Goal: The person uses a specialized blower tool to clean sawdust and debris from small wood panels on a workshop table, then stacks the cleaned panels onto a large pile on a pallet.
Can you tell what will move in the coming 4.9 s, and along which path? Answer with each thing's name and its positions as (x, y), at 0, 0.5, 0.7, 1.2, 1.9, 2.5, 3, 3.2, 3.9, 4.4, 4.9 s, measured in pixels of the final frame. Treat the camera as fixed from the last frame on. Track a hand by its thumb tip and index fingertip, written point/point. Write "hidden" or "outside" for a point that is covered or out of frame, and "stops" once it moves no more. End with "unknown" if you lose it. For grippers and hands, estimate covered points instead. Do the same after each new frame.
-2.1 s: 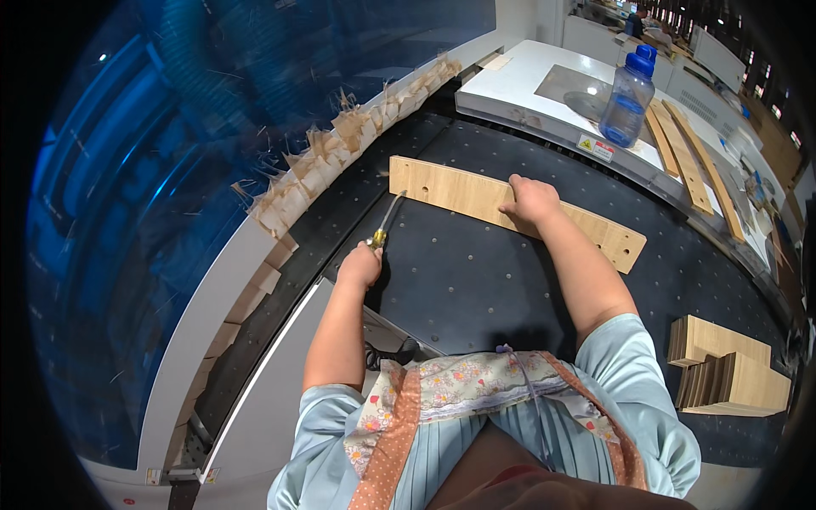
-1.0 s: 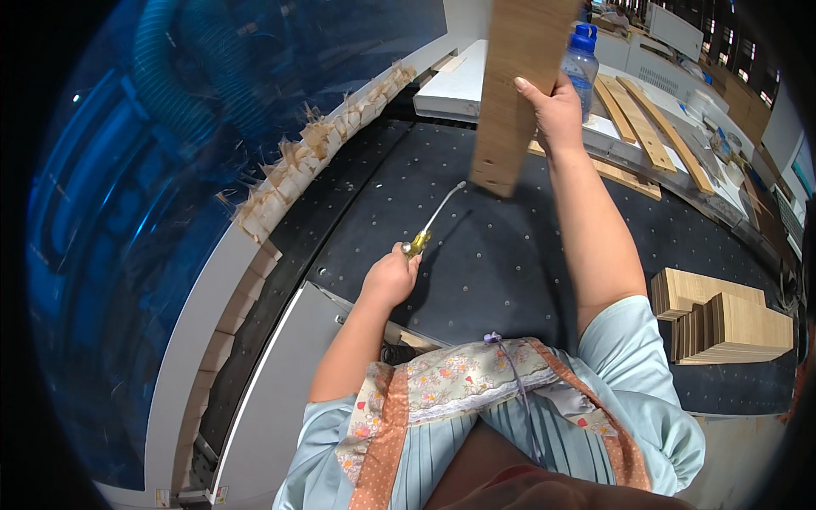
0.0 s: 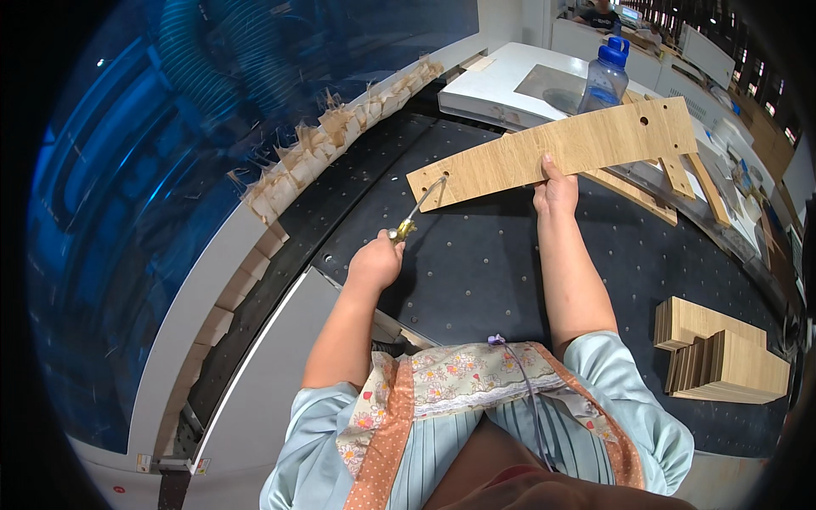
brass air blow gun: (404, 229) (399, 229) (403, 231) (389, 225) (390, 241) (392, 246) (400, 252) (400, 251) (311, 247) (311, 265) (310, 268)
long drilled wood panel: (556, 149) (555, 153) (556, 154) (557, 158) (555, 156) (556, 158) (556, 157) (557, 156) (543, 72) (558, 84) (543, 82)
left hand: (400, 243)/(385, 243) (396, 243)/(381, 242) (397, 243)/(382, 242) (386, 238)/(371, 237) (388, 253)/(372, 251) (388, 257)/(374, 256) (395, 263)/(382, 263) (395, 263)/(381, 262) (321, 251)/(314, 244) (323, 269)/(315, 261) (316, 291)/(302, 282)
right hand: (544, 155)/(557, 145) (545, 158)/(558, 149) (548, 160)/(559, 150) (548, 162)/(558, 152) (548, 161)/(558, 152) (550, 162)/(559, 153) (549, 162)/(559, 152) (549, 161)/(559, 152) (534, 100)/(546, 86) (550, 106)/(557, 95) (524, 172)/(529, 157)

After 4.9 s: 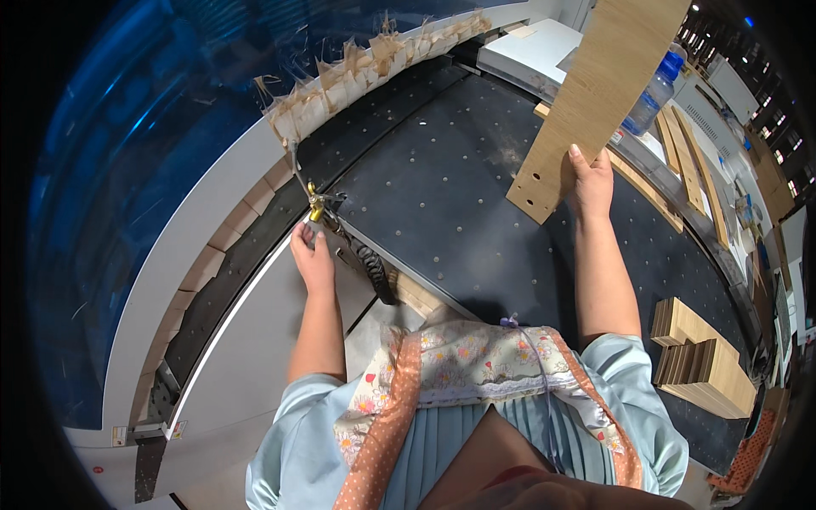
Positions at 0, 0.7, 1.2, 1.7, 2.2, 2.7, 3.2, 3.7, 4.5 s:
long drilled wood panel: (609, 70) (725, 161) outside outside outside hidden hidden hidden hidden
long drilled wood panel: (622, 170) (622, 170) (622, 170) (622, 170) (622, 170) (622, 170) (611, 163) (591, 159) (503, 215)
left hand: (318, 234)/(303, 223) (504, 240)/(521, 221) (537, 357)/(560, 370) (547, 333)/(567, 334) (547, 339)/(561, 341) (568, 270)/(589, 261) (560, 138)/(553, 122) (523, 126)/(516, 116) (392, 186)/(386, 167)
right hand: (572, 147)/(577, 134) (672, 222)/(684, 214) outside outside outside (617, 380)/(631, 372) (591, 309)/(609, 297) (611, 312)/(626, 302) (661, 331)/(667, 286)

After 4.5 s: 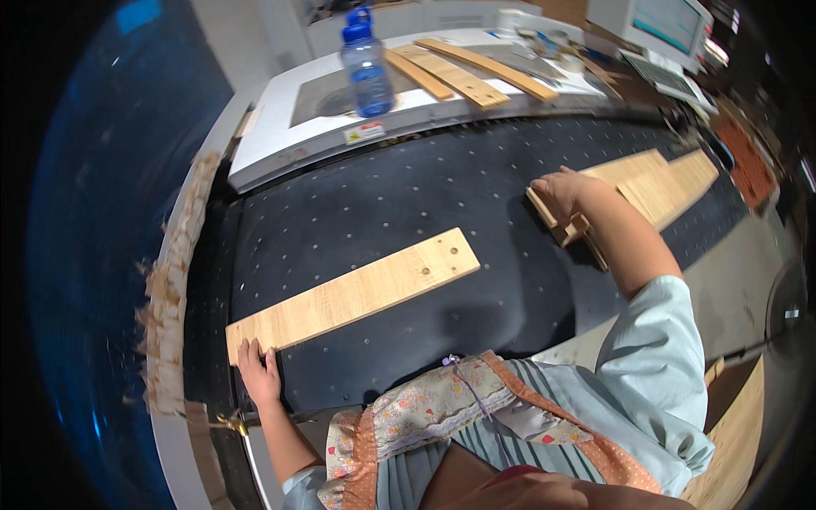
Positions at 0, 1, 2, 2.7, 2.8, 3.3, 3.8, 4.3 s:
long drilled wood panel: (351, 296) (328, 313) (335, 311) (329, 309) (321, 310) (334, 298) (329, 258) (332, 233)
long plain wood panel: (606, 178) (367, 185) (288, 181) (266, 201) stops
left hand: (268, 352)/(252, 342) (286, 358)/(263, 347) (286, 367)/(259, 351) (283, 357)/(258, 343) (281, 356)/(257, 342) (362, 340)/(328, 323) (298, 400)/(269, 404) (252, 413)/(246, 413)
right hand: (566, 228)/(535, 188) (408, 192)/(402, 172) (310, 186)/(318, 173) (300, 223)/(302, 219) (306, 258)/(307, 244) (362, 321)/(346, 272) (336, 270)/(329, 255) (342, 234)/(337, 234)

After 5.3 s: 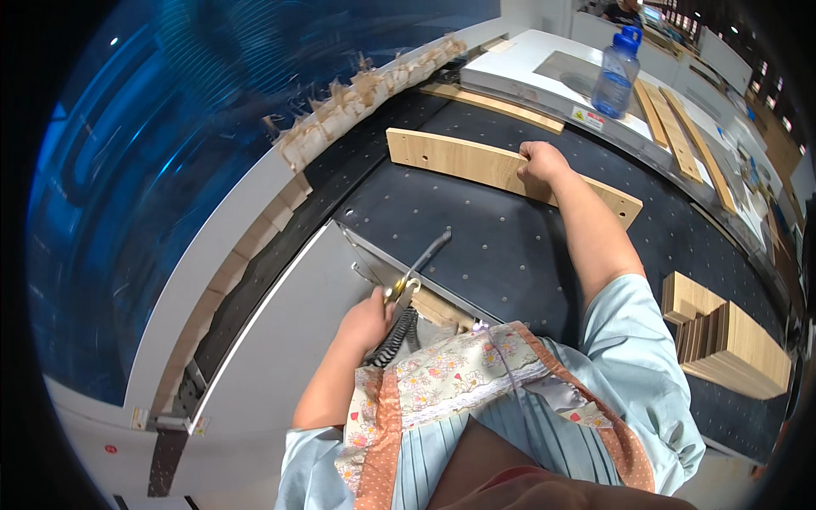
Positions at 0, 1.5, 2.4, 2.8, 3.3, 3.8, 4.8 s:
brass air blow gun: (399, 288) (376, 210) (374, 186) (406, 221) (458, 241) (443, 208) (430, 199)
long drilled wood panel: (513, 172) (506, 172) (508, 174) (505, 174) (489, 93) (592, 105) (577, 141)
left hand: (388, 304)/(375, 292) (373, 223)/(360, 221) (372, 197)/(359, 198) (413, 232)/(399, 231) (446, 260)/(433, 252) (436, 226)/(422, 219) (426, 214)/(413, 213)
right hand: (521, 173)/(526, 160) (516, 184)/(517, 159) (518, 186)/(517, 160) (521, 181)/(518, 160) (527, 123)/(540, 112) (561, 118)/(572, 109) (559, 146)/(566, 138)

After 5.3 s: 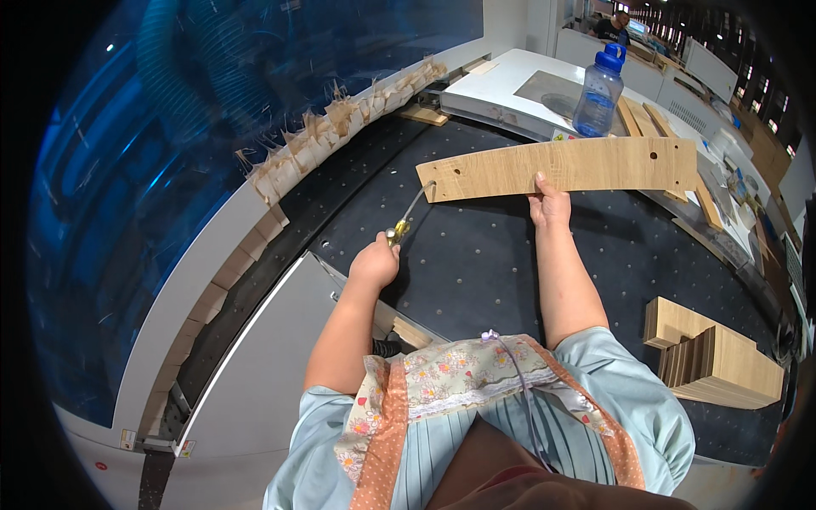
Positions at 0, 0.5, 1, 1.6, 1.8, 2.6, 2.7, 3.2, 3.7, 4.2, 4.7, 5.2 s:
brass air blow gun: (398, 231) (397, 221) (405, 241) (406, 241) (405, 241) (323, 223) (313, 233) (309, 242) (301, 251) stops
long drilled wood panel: (556, 166) (557, 167) (555, 165) (558, 161) (558, 161) (523, 66) (519, 71) (540, 76) (574, 83) (606, 130) hidden outside
left hand: (395, 244)/(381, 242) (396, 233)/(381, 231) (401, 252)/(387, 247) (403, 254)/(389, 248) (403, 255)/(388, 249) (330, 234)/(321, 226) (322, 240)/(313, 232) (320, 252)/(310, 243) (342, 280)/(324, 260) (448, 281)/(464, 257) (537, 377)/(571, 377) (562, 384)/(598, 379)
right hand: (536, 174)/(546, 163) (534, 176)/(544, 164) (535, 174)/(544, 163) (533, 171)/(541, 160) (533, 171)/(542, 161) (511, 91)/(519, 79) (505, 97)/(511, 85) (523, 104)/(532, 93) (545, 164)/(551, 158) (583, 213)/(590, 206) outside outside

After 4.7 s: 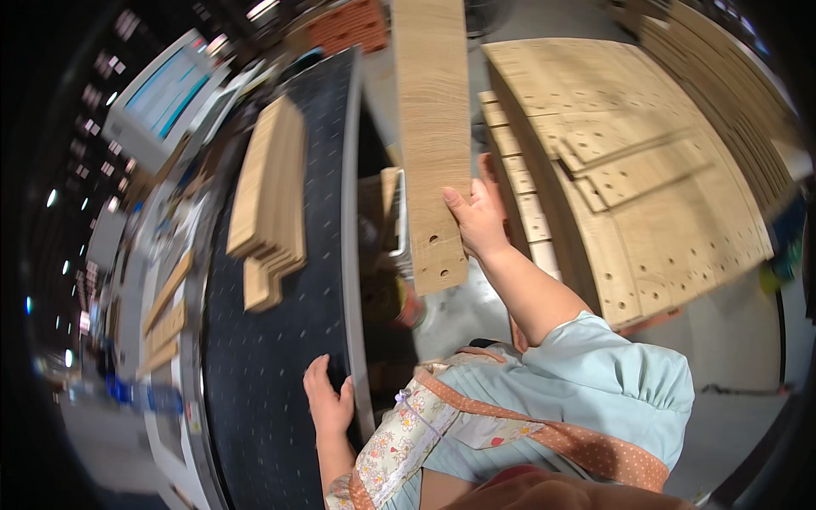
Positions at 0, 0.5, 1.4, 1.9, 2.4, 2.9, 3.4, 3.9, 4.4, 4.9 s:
brass air blow gun: outside outside outside outside outside outside outside (329, 505) outside outside
long drilled wood panel: (433, 121) (661, 192) (643, 166) (628, 166) hidden hidden hidden hidden hidden hidden
left hand: (346, 383)/(325, 359) (351, 346)/(327, 320) (350, 353)/(329, 331) (351, 353)/(327, 333) (344, 500)/(325, 502) outside outside (359, 509)/(364, 508) outside outside
right hand: (449, 189)/(446, 180) (639, 201)/(644, 206) (634, 186)/(645, 179) (457, 201)/(452, 177) (320, 327)/(301, 312) (305, 340)/(282, 318) (309, 345)/(282, 328) (313, 349)/(288, 336) (315, 354)/(289, 342) (312, 347)/(289, 337)

